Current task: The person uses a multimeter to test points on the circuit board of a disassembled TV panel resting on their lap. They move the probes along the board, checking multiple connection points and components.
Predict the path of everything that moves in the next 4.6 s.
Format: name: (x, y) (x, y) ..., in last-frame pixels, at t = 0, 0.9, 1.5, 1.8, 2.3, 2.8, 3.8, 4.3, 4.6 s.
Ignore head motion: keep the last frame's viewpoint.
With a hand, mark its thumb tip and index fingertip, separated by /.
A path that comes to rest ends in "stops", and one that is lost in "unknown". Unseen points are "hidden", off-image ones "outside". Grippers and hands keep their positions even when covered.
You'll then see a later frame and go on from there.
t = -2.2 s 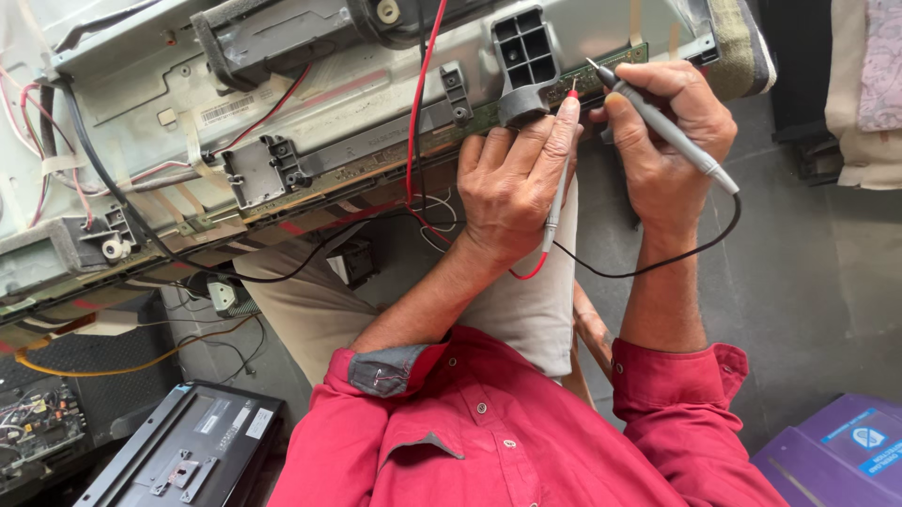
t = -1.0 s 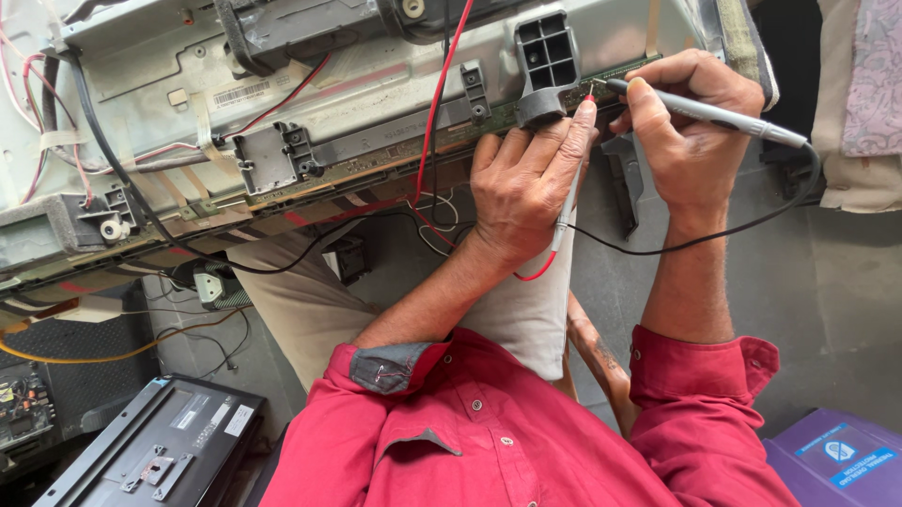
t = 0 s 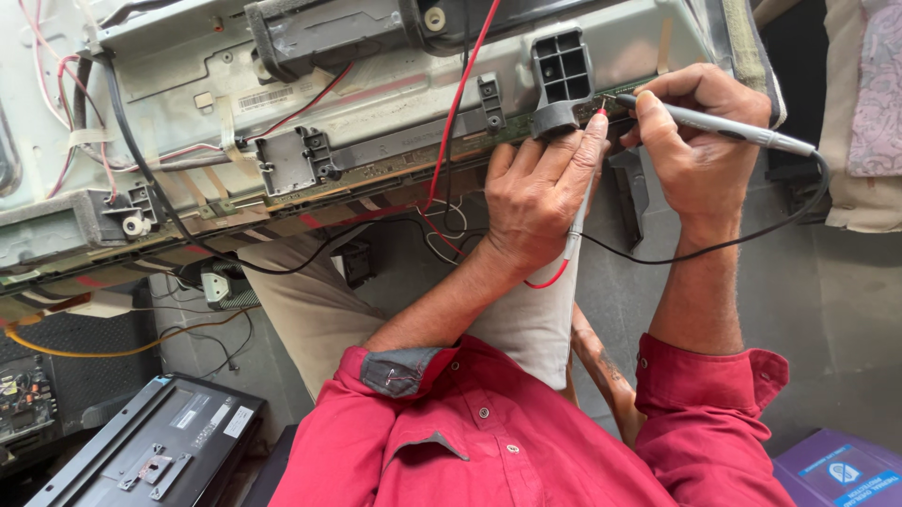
grey multimeter probe with red lead: (581, 208) (580, 209) (581, 208) (581, 208) (580, 208) (583, 206) (586, 207) (483, 270) (447, 282)
grey multimeter probe with black lead: (719, 125) (719, 126) (717, 126) (718, 125) (717, 131) (710, 135) (713, 131) (729, 144) (714, 136)
left hand: (601, 153)/(602, 109) (601, 154)/(602, 110) (602, 152)/(604, 110) (601, 155)/(603, 111) (599, 154)/(600, 110) (602, 149)/(605, 104) (592, 159)/(599, 108) (524, 228)/(519, 207) (483, 241)/(474, 220)
right hand: (648, 97)/(643, 106) (651, 91)/(647, 107) (647, 93)/(646, 108) (649, 91)/(646, 106) (648, 99)/(646, 111) (644, 100)/(643, 113) (649, 102)/(648, 113) (706, 104)/(695, 88) (681, 90)/(679, 76)

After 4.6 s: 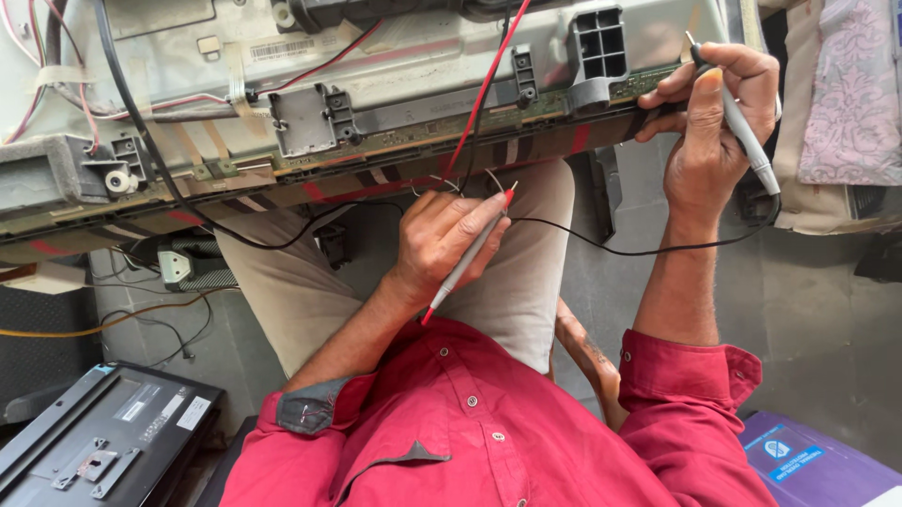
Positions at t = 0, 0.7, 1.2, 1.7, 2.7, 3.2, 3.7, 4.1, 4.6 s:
grey multimeter probe with red lead: (467, 258) (457, 251) (445, 252) (447, 257) (443, 255) (436, 264) (335, 312) (286, 297) (257, 268)
grey multimeter probe with black lead: (737, 123) (734, 127) (742, 121) (726, 128) (556, 193) (559, 190) (514, 226) (406, 215) (403, 210)
left hand: (502, 218)/(503, 194) (491, 217)/(490, 193) (479, 215)/(476, 191) (485, 219)/(480, 196) (462, 218)/(447, 199) (455, 226)/(440, 210) (353, 248)/(350, 232) (295, 234)/(280, 222) (269, 211)/(224, 185)
right hand: (713, 75)/(706, 63) (722, 75)/(714, 62) (734, 71)/(727, 53) (718, 80)/(707, 66) (539, 162)/(542, 118) (541, 150)/(544, 104) (500, 194)/(500, 152) (381, 182)/(369, 156) (376, 176)/(366, 150)

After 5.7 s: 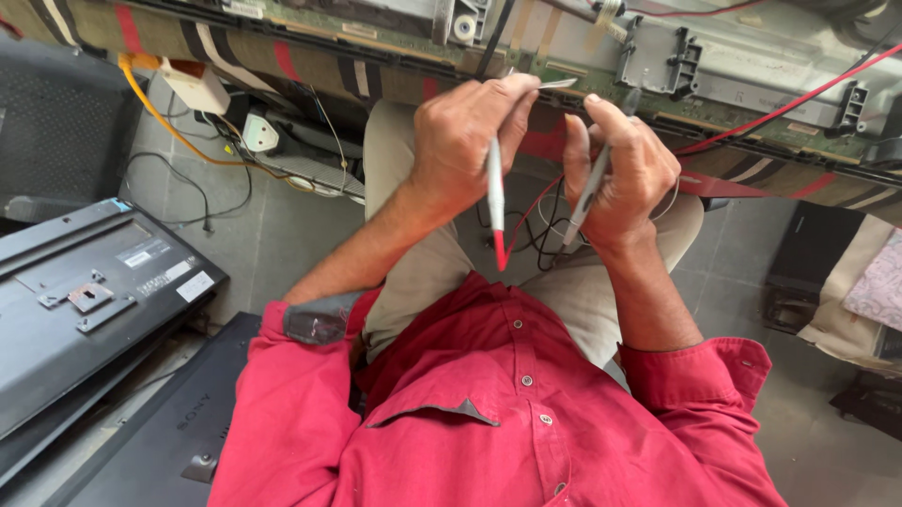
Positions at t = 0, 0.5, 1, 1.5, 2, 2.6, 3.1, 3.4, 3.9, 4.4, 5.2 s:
grey multimeter probe with red lead: (495, 176) (435, 113) (432, 114) (432, 108) (517, 191) (526, 189) (522, 190) (520, 188) (521, 187) (522, 181) (529, 190)
grey multimeter probe with black lead: (598, 172) (581, 143) (569, 123) (561, 117) (596, 180) (584, 156) (582, 158) (580, 158) (576, 157) (586, 159) (583, 152)
small orange and silver ribbon cable: (554, 83) (502, 38) (501, 45) (500, 45) (558, 95) (561, 82) stops
left hand: (532, 95)/(534, 77) (495, 66)/(503, 73) (495, 68)/(502, 79) (496, 66)/(505, 80) (533, 123)/(547, 81) (528, 124)/(547, 82) (525, 125)/(549, 81) (526, 120)/(549, 79) (523, 120)/(546, 77) (542, 98)/(541, 58) (531, 125)/(555, 75)
right hand: (571, 115)/(596, 99) (558, 81)/(558, 65) (537, 60)/(524, 47) (528, 58)/(515, 54) (568, 124)/(595, 110) (564, 104)/(580, 91) (566, 102)/(577, 91) (565, 102)/(577, 91) (563, 102)/(574, 86) (571, 99)/(585, 89) (570, 97)/(584, 84)

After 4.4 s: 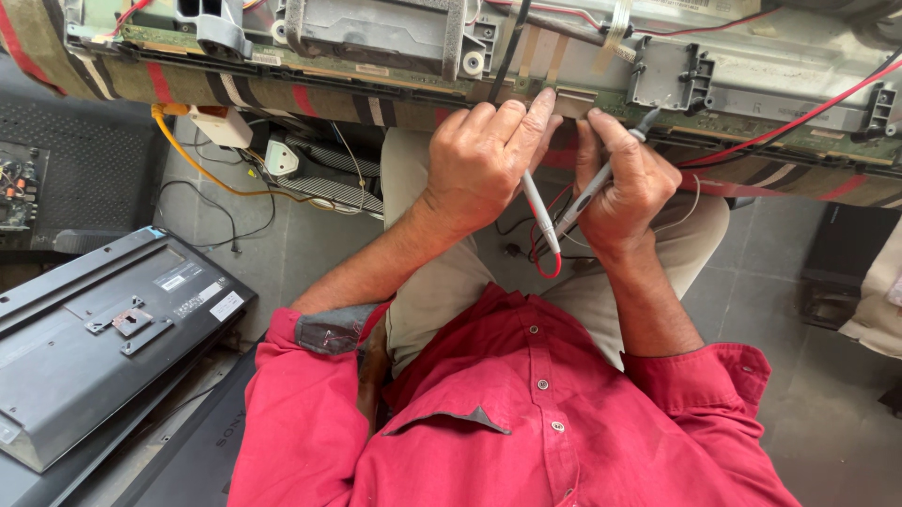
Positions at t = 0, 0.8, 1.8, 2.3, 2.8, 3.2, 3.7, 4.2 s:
grey multimeter probe with red lead: (537, 204) (545, 212) (551, 226) stops
grey multimeter probe with black lead: (600, 179) (598, 172) (613, 184) (597, 172) (593, 168) (604, 159) (616, 126) (602, 74)
left hand: (553, 121)/(550, 85) (543, 148)/(565, 99) (546, 163)/(578, 105) (547, 162)/(574, 108) (547, 164)/(571, 115) (539, 163)/(572, 106) stops
right hand: (583, 120)/(596, 111) (581, 118)/(594, 107) (602, 138)/(603, 134) (585, 139)/(586, 130) (583, 145)/(577, 128) (598, 122)/(588, 102) (594, 93)/(605, 94) (620, 78)/(606, 56)

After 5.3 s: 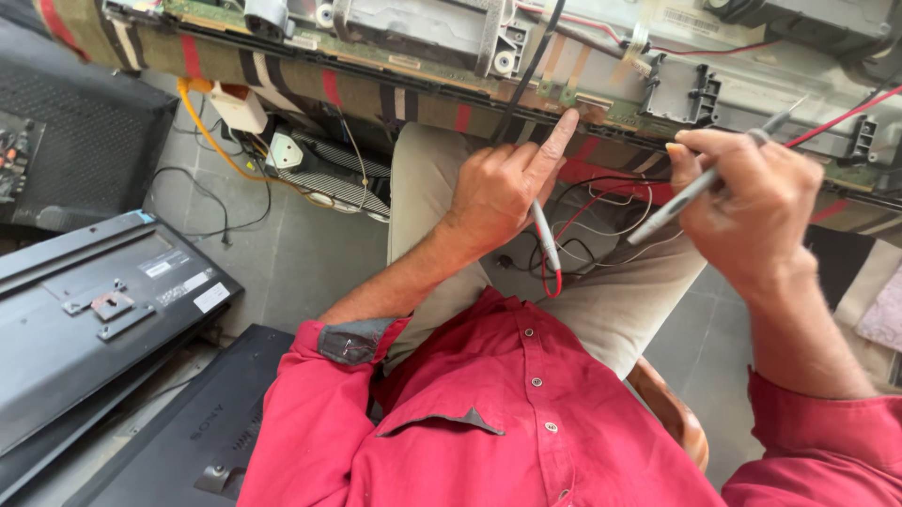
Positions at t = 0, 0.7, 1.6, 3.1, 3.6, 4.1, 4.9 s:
grey multimeter probe with red lead: (543, 228) (560, 230) (540, 225) (408, 230) (421, 223) (415, 232) (432, 271)
grey multimeter probe with black lead: (698, 186) (678, 148) (611, 251) (826, 280) (826, 267) (820, 264) (688, 270)
left hand: (551, 169)/(571, 110) (565, 174)/(581, 113) (538, 160)/(525, 92) (409, 183)/(447, 121) (424, 177)/(462, 118) (429, 173)/(467, 132) (477, 205)/(494, 200)
right hand: (677, 148)/(689, 146) (666, 104)/(678, 110) (592, 219)/(601, 215) (867, 266)/(876, 196) (868, 242)/(860, 200) (853, 236)/(848, 216) (679, 232)/(705, 219)

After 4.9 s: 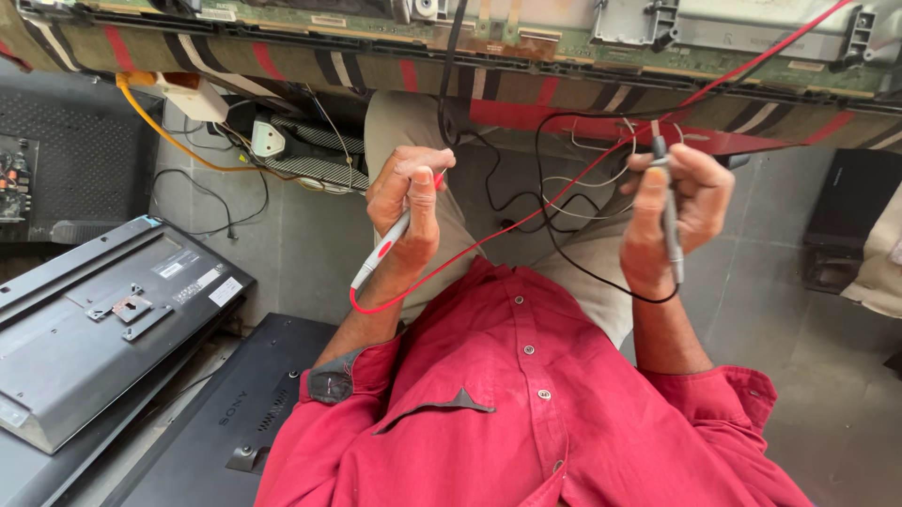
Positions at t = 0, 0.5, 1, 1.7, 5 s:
grey multimeter probe with red lead: (388, 242) (413, 253) (429, 242) (440, 231) (467, 160)
grey multimeter probe with black lead: (668, 211) (623, 212) (573, 210) (489, 266) outside
left hand: (424, 167)/(445, 160) (459, 183)/(471, 183) (469, 178)/(468, 176) (446, 233)/(434, 221) (479, 79)/(480, 52)
right hand: (655, 171)/(682, 153) (600, 174)/(622, 155) (543, 177)/(553, 158) (433, 244)/(429, 225) outside

